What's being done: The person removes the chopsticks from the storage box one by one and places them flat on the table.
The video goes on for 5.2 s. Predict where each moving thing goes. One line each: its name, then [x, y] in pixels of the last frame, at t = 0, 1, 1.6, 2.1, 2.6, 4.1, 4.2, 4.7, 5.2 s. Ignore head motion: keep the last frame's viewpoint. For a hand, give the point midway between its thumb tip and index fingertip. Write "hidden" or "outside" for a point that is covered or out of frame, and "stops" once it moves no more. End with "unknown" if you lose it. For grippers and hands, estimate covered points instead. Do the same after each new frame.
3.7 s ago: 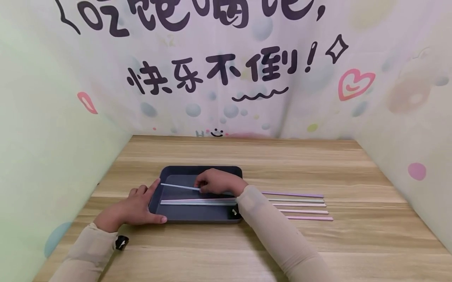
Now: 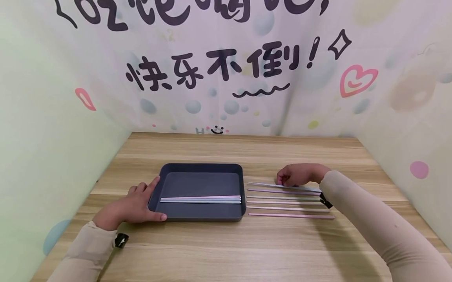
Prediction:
right hand: [284, 186] [280, 183] [263, 182] [242, 188] [217, 187] [199, 196] stops

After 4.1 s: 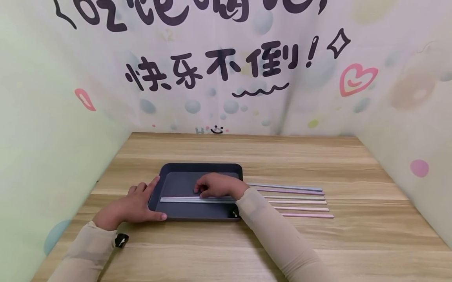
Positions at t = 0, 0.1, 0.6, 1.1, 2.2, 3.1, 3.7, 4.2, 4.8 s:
pink chopstick: [200, 197] [200, 196] [201, 193] [201, 193] [198, 185] [218, 177] [258, 177] [276, 180] [279, 180]
right hand: [198, 195] [198, 195] [198, 193] [198, 193] [196, 185] [220, 177] [260, 177] [276, 180] [279, 181]

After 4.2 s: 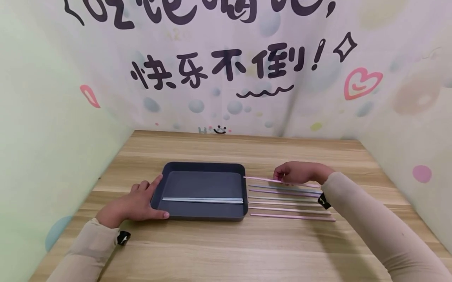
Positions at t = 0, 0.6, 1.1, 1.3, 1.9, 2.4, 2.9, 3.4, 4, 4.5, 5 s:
pink chopstick: [282, 182] [287, 182] [289, 182] [288, 183] [288, 182] [293, 183] stops
right hand: [279, 182] [282, 182] [282, 182] [282, 181] [283, 183] [282, 178] [263, 174] [235, 172] [213, 176] [203, 180] [200, 196]

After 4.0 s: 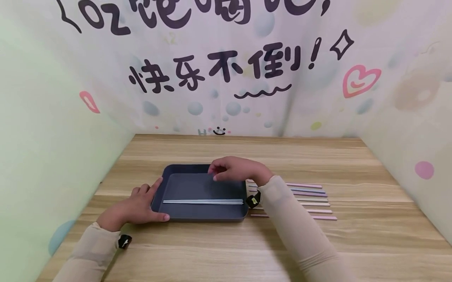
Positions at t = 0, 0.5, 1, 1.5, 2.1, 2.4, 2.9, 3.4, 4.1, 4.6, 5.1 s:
light blue chopstick: [203, 201] [203, 201] [203, 201] [203, 201] [203, 200] [203, 197] [203, 197] [203, 195] [203, 193] [202, 191] [200, 181]
right hand: [211, 177] [201, 182] [199, 197] [201, 196] [201, 198] [201, 196] [201, 196] [202, 195] [202, 192] [201, 190] [199, 180]

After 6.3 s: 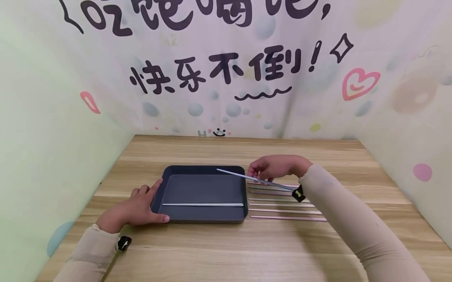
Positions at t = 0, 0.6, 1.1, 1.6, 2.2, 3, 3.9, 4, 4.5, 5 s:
light blue chopstick: [256, 179] [287, 177] stops
right hand: [255, 179] [287, 179] [285, 181] [284, 181] [282, 179] [254, 177] [204, 190] [201, 191] [195, 198] [196, 205]

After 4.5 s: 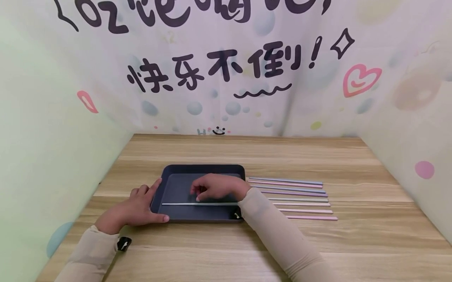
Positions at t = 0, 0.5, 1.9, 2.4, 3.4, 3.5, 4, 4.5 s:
pale green chopstick: [203, 204] [202, 204] [199, 194] [204, 182] [249, 175] [254, 176] [278, 172] [284, 175]
right hand: [194, 198] [195, 204] [195, 193] [199, 182] [245, 174] [250, 174] [273, 172] [279, 174]

